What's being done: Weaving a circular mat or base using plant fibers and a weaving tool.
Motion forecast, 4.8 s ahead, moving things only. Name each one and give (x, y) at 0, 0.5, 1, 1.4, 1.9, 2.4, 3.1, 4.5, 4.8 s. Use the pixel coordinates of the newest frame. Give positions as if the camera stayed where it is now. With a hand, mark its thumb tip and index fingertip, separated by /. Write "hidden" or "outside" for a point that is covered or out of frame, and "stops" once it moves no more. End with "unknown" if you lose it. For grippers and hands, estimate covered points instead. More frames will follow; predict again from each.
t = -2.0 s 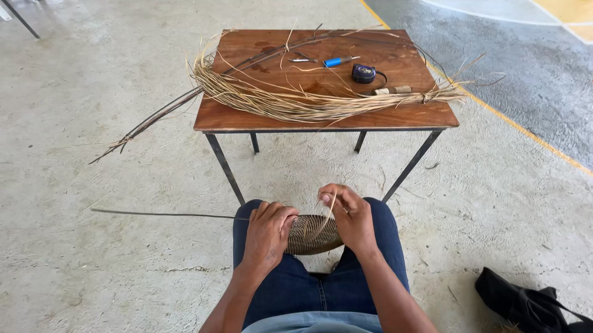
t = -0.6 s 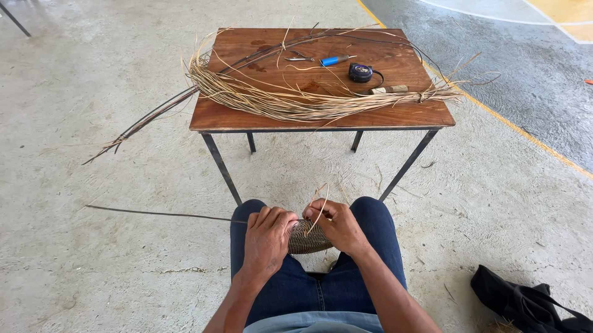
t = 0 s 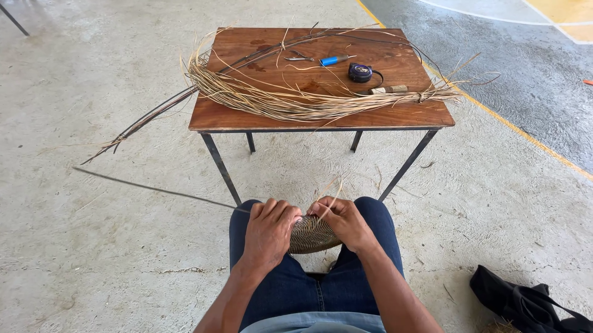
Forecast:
short pale fiber strand: (332, 202) (330, 198) (327, 195) (325, 188) (326, 191) (310, 185) (299, 230) (336, 207) (332, 213)
left hand: (300, 219)/(297, 215) (303, 217)/(301, 213) (307, 216)/(309, 209) (308, 212)/(309, 207) (308, 215)/(317, 205) (301, 205)/(311, 197) (298, 202)/(312, 197) (297, 213)/(299, 206) (299, 217)/(299, 211)
right hand: (315, 207)/(309, 214) (313, 208)/(308, 214) (316, 208)/(312, 213) (311, 227)/(317, 213) (320, 197)/(323, 196) (307, 212)/(314, 204) (283, 289)/(269, 286) (315, 194)/(313, 190) (312, 201)/(307, 200)

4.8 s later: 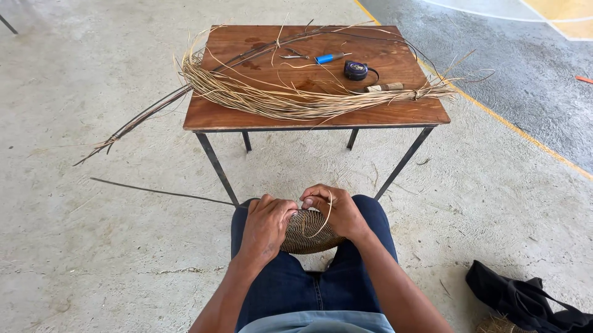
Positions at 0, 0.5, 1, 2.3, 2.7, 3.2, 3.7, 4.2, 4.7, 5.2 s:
short pale fiber strand: (329, 211) (332, 215) (321, 205) (307, 206) (315, 196) (320, 184) (301, 180) (297, 174) (299, 177) (305, 180)
left hand: (295, 215)/(295, 209) (297, 218)/(296, 212) (298, 218)/(296, 212) (302, 221)/(300, 215) (304, 215)/(306, 208) (302, 216)/(303, 212) (295, 206)/(307, 197) (298, 200)/(307, 191) (297, 203)/(305, 195) (298, 204)/(308, 196)
right hand: (308, 199)/(303, 199) (308, 202)/(303, 202) (303, 205)/(301, 204) (305, 211)/(306, 216) (316, 220)/(317, 212) (316, 201)/(318, 200) (314, 207)/(315, 198) (305, 215)/(304, 209) (303, 208)/(305, 201) (310, 224)/(312, 215)

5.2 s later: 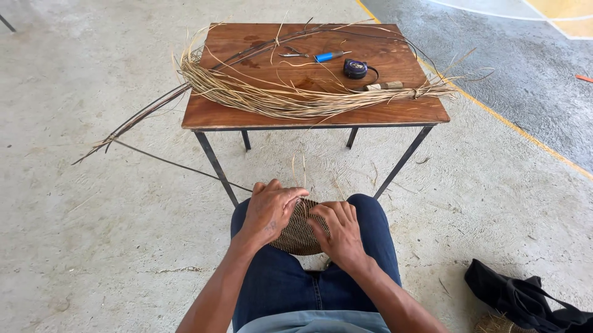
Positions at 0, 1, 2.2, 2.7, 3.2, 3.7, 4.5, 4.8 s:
oval woven mat: (296, 229) (296, 228) (303, 227) (303, 229) (302, 225) (305, 219) stops
blue-handled awl: (327, 56) (327, 56) (327, 56) (327, 56) (327, 56) (327, 56) (330, 20) (356, 1)
short pale fiber strand: (304, 178) (304, 179) (326, 238) (308, 195) (308, 191) (309, 188) (311, 185) (309, 182)
left hand: (297, 202)/(306, 194) (297, 200)/(306, 189) (297, 207)/(302, 175) (299, 209)/(299, 200) (303, 208)/(298, 202) (307, 203)/(302, 200) (307, 199)/(302, 196) (305, 197)/(302, 193)
right hand: (309, 222)/(311, 213) (311, 214)/(303, 210) (337, 197)/(334, 187) (305, 194)/(306, 193) (328, 67)/(334, 66) (336, 43)/(334, 42) (327, 41)/(331, 23) (358, 17)/outside

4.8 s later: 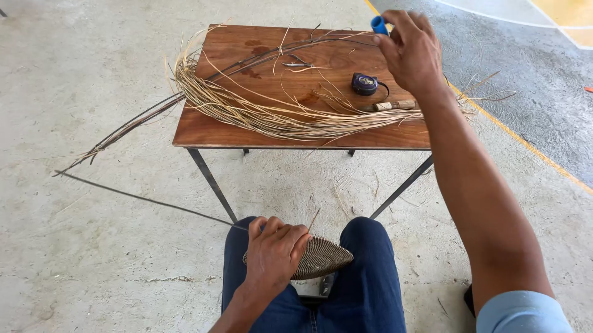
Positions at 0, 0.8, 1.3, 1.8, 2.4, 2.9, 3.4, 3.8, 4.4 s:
oval woven mat: (306, 257) (308, 261) (304, 264) (301, 271) (299, 271) (300, 278) (303, 276) (302, 279) (291, 275)
blue-handled awl: (381, 28) hidden hidden outside hidden hidden hidden (407, 266) (329, 307)
wooden-handled knife: (387, 105) (388, 103) (426, 53) (351, 316) (329, 332) (315, 244) (315, 244) (395, 216) (319, 248)
short pale fiber strand: (314, 219) (313, 221) (312, 222) (315, 228) (311, 230) hidden hidden hidden (380, 270)
left hand: (309, 236)/(305, 231) (307, 239)/(303, 235) (305, 236)/(301, 235) (294, 249)/(302, 239) (297, 249)/(299, 242) (302, 247)/(300, 240) (303, 247)/(298, 243) (312, 256)/(300, 249) (284, 241)/(292, 229)
right hand: (377, 36)/(386, 17) (384, 106)/(391, 101) (414, 68)/(425, 59) (352, 302)/(337, 307) outside (317, 247)/(308, 230) (318, 246)/(309, 231) (387, 210)/(384, 191) (301, 248)/(302, 244)

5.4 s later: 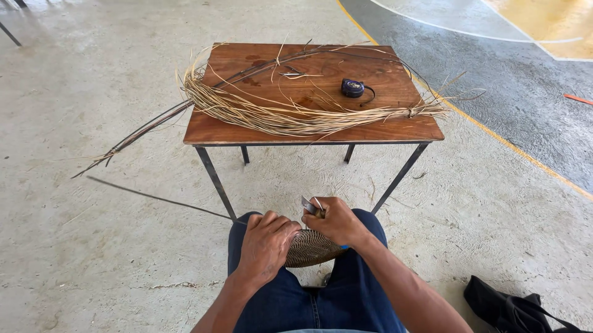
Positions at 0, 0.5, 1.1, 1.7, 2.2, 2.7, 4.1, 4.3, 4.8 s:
oval woven mat: (302, 248) (299, 261) (302, 281) stops
blue-handled awl: (342, 244) (365, 249) (366, 282) (352, 288) (342, 292) (304, 327) (357, 99) stops
wooden-handled knife: (315, 210) (349, 225) (345, 265) (321, 285) (314, 267) (282, 251) (358, 165) (367, 177) (334, 142)
left hand: (294, 235)/(298, 228) (274, 214)/(272, 211) (265, 235)/(267, 237) (301, 259)/(299, 252) (314, 280)/(312, 272) (286, 260)/(289, 254) (287, 124)/(288, 135) (282, 108)/(284, 120) (285, 117)/(286, 123)
right hand: (304, 218)/(310, 222) (344, 201)/(336, 219) (332, 241)/(334, 255) (316, 266)/(315, 281) (338, 243)/(323, 255) (312, 317)/(306, 314) (364, 153)/(353, 158) (352, 160)/(350, 168) (315, 140)/(317, 131)

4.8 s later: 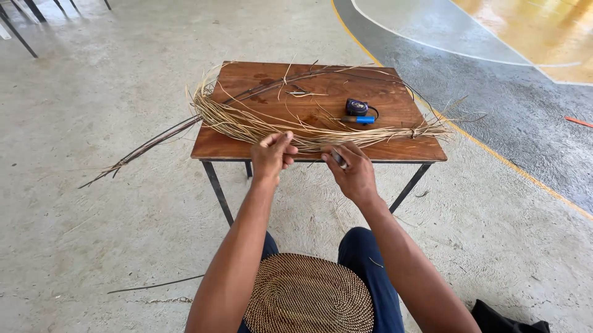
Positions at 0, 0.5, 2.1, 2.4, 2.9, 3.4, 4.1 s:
wooden-handled knife: (339, 159) (351, 156) (387, 201) (384, 255) (364, 262) stops
long pale fiber strand: (308, 145) (276, 134) hidden (349, 257) (353, 244) (348, 315) (348, 313)
left hand: (291, 133)/(292, 139) (229, 101)/(230, 102) (164, 255)/(163, 255) (341, 264)/(337, 253) (332, 263)/(336, 276) (335, 277)/(336, 294) (332, 279)/(334, 295)
right hand: (321, 157)/(323, 148) (341, 156)/(341, 152) (368, 203)/(359, 198) (363, 253)/(355, 252) (370, 263)/(355, 255) (365, 269)/(365, 260) (363, 268)/(364, 256)

